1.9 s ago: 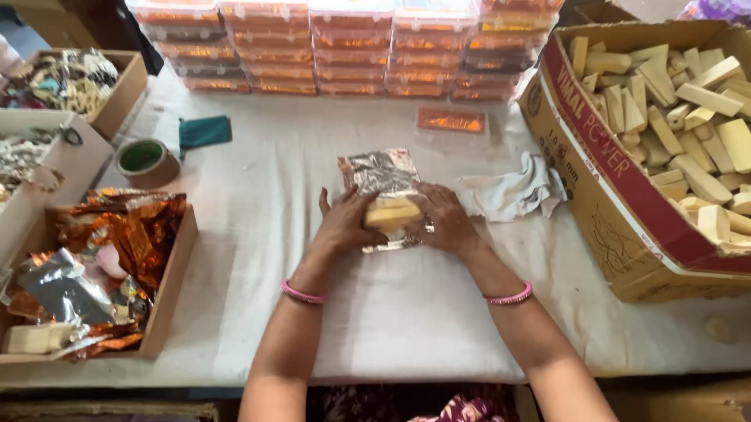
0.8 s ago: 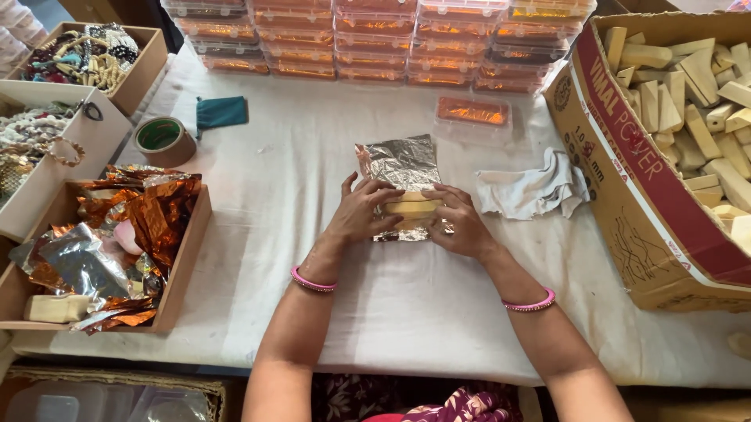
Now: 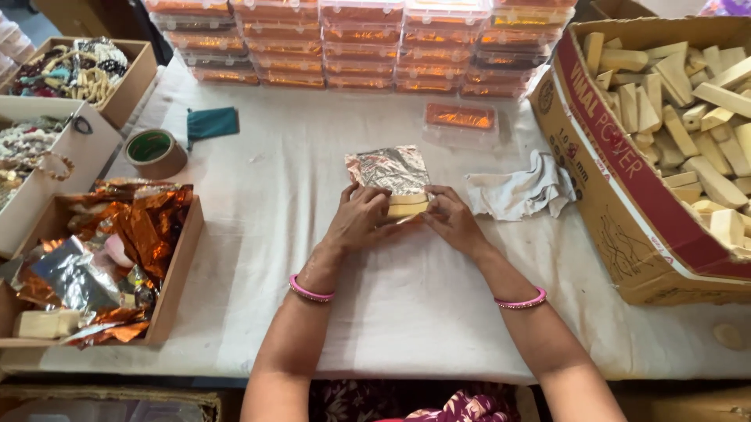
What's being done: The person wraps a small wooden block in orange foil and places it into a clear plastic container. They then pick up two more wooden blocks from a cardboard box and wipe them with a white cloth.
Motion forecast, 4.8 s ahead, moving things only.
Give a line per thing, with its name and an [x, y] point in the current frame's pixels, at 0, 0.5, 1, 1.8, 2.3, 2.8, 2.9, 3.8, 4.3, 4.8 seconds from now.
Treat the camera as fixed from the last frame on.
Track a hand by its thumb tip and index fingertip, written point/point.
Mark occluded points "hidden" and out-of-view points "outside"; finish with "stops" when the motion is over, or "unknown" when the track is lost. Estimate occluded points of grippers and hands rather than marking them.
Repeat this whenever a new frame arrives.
orange and silver foil sheet: [388, 177] [394, 178] [393, 182] [398, 181] [394, 183] [395, 189] [391, 186] [394, 190] [398, 197] [401, 193]
left hand: [399, 228]/[385, 211] [392, 220]/[388, 201] [389, 214]/[377, 212] [388, 202]/[377, 203] [387, 203]/[393, 202] [398, 204]/[396, 199] [397, 202]/[394, 200] [397, 197]/[398, 194] [412, 180]/[394, 185] [395, 216]/[392, 200]
right hand: [424, 215]/[430, 213] [427, 207]/[434, 205] [425, 206]/[429, 206] [423, 202]/[431, 204] [416, 204]/[415, 198] [421, 188]/[421, 176] [413, 198]/[417, 178] [411, 211]/[409, 200] [409, 199]/[406, 196] [433, 180]/[432, 180]

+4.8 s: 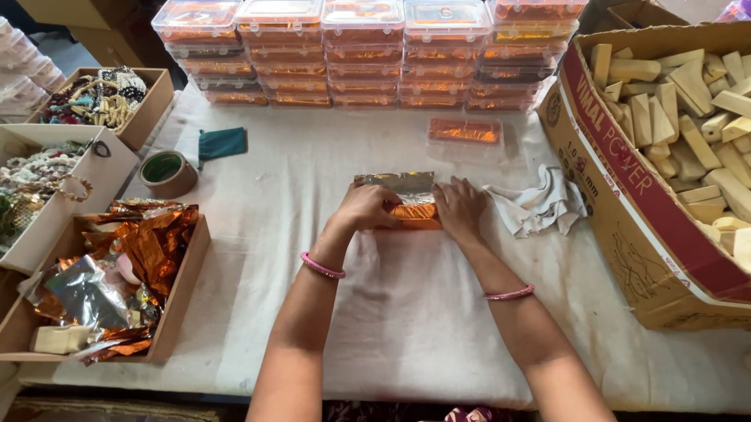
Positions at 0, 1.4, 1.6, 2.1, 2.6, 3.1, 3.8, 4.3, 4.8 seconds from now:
left hand: [396, 224]/[395, 208] [392, 215]/[395, 197] [391, 221]/[391, 195] [394, 225]/[390, 210] [401, 226]/[398, 196] [403, 223]/[395, 194] [389, 191]/[384, 190] [392, 194]/[387, 195] [381, 183]/[357, 159]
right hand: [435, 189]/[435, 189] [410, 207]/[408, 195] [409, 194]/[407, 194] [416, 187]/[422, 185] [417, 192]/[416, 184] [412, 195]/[411, 186] [418, 196]/[420, 192] [419, 196]/[421, 178] [422, 193]/[422, 173]

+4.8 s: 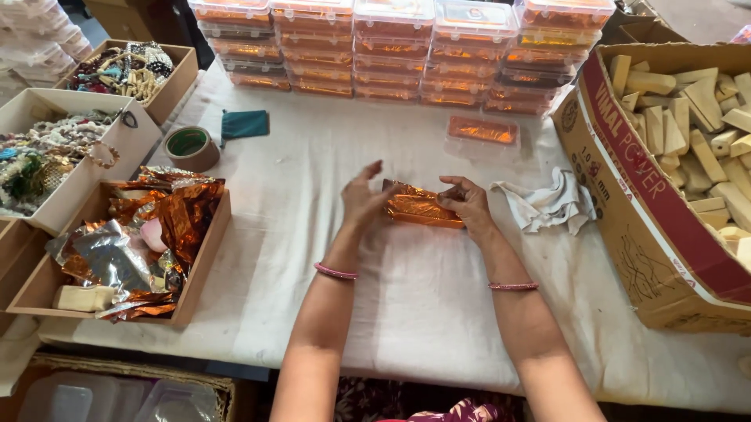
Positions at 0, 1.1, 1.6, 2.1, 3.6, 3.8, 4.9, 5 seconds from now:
orange and silver foil sheet: [422, 205] [435, 209] [421, 217] [428, 214] [487, 184] [492, 181] [493, 123] [493, 122]
clear plastic container: [482, 136] [482, 136] [482, 136] [482, 136] [482, 136] [482, 136] [499, 117] [499, 113]
left hand: [399, 186]/[377, 161] [429, 204]/[420, 198] [424, 204]/[420, 200] [429, 227]/[425, 208] [458, 153]/[449, 159] [461, 125]/[454, 156] [485, 124]/[482, 107] [488, 127]/[482, 98]
right hand: [439, 199]/[441, 179] [452, 196]/[456, 181] [420, 230]/[422, 191] [434, 223]/[428, 203] [504, 200]/[505, 182] [513, 197]/[513, 177] [505, 137]/[504, 119] [504, 135]/[503, 117]

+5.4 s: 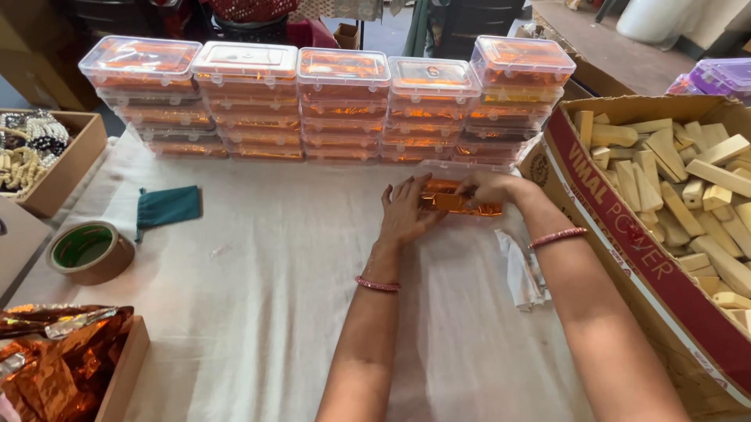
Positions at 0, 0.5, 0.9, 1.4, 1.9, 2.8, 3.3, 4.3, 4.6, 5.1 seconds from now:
orange and silver foil sheet: [455, 202] [455, 212] [448, 211] [450, 212] [439, 205] [397, 107] [417, 49] hidden hidden hidden
clear plastic container: [458, 197] [456, 210] [453, 209] [455, 209] [443, 204] [396, 112] [417, 50] [413, 29] stops
white cloth: [521, 270] [521, 270] [521, 270] [521, 270] [521, 270] [521, 270] hidden hidden [697, 345] [697, 345]
left hand: [444, 212]/[428, 175] [433, 209]/[433, 202] [430, 211]/[428, 203] [437, 223]/[430, 196] [418, 198]/[414, 185] [340, 280]/[338, 257] [345, 282]/[345, 260] [366, 305]/[343, 285] [403, 295]/[376, 291] [441, 288]/[416, 288]
right hand: [468, 206]/[456, 194] [460, 212]/[448, 205] [458, 222]/[453, 208] [463, 213]/[456, 202] [455, 217]/[459, 204] [435, 133]/[426, 127] [445, 59]/[437, 55] unknown

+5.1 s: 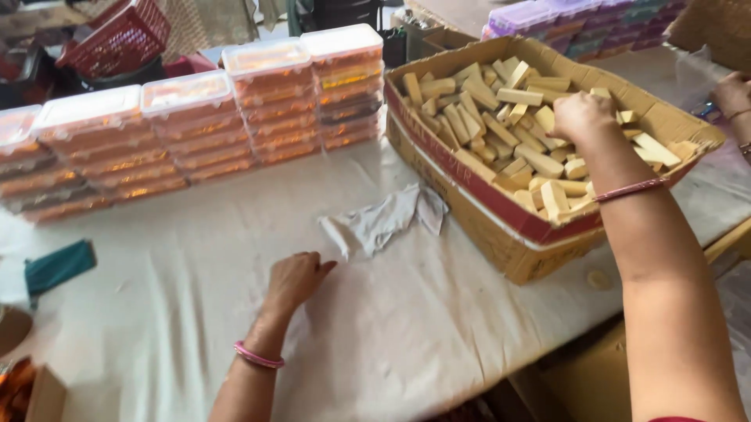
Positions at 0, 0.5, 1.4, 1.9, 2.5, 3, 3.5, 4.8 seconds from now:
white cloth: [385, 219] [385, 219] [385, 219] [324, 301] outside outside outside outside
pale wooden block: hidden hidden [295, 277] [230, 356] [238, 389] [226, 363] [223, 410] [296, 328]
pale wooden block: hidden hidden [331, 263] [294, 324] stops
left hand: [334, 265]/[317, 271] [370, 299]/[342, 308] [294, 278]/[310, 273] [212, 351]/[211, 333] [204, 362]/[228, 336] [160, 377]/[228, 335] [156, 380]/[234, 341] [247, 325]/[287, 296]
right hand: [545, 130]/[565, 113] [493, 138]/[475, 124] [316, 276]/[302, 254] [353, 275]/[375, 242] [264, 381]/[250, 369] outside outside/[221, 416] [318, 351]/[302, 343]

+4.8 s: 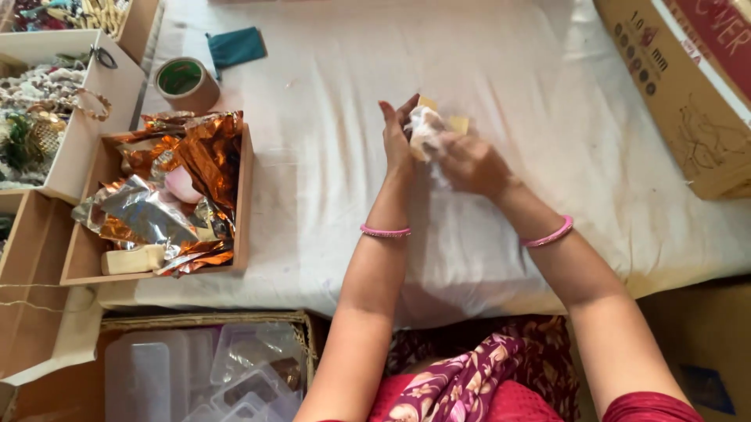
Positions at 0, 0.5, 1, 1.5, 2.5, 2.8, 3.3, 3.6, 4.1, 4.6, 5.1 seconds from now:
white cloth: [426, 131] [432, 119] [440, 117] [462, 102] [443, 110] [432, 120] [431, 111] [465, 91] [483, 84] [469, 105] [440, 102]
pale wooden block: [422, 127] [416, 157] [419, 152] [433, 131] hidden hidden [419, 135] [439, 146] [450, 152] [458, 103] hidden
left hand: [384, 102]/[418, 96] [381, 111]/[429, 119] [390, 107]/[433, 122] [419, 97]/[437, 101] [404, 97]/[437, 93] [377, 98]/[424, 84] [420, 107]/[413, 77] [438, 120]/[450, 105] [449, 115]/[464, 110] [431, 117]/[425, 97] [415, 110]/[437, 99]
right hand: [445, 149]/[435, 134] [442, 148]/[430, 133] [441, 144]/[431, 123] [467, 138]/[455, 119] [431, 154]/[431, 129] [423, 161]/[424, 134] [448, 135]/[444, 125] [456, 128]/[461, 102] [465, 116]/[475, 90] [446, 123]/[460, 100] [424, 148]/[428, 110]

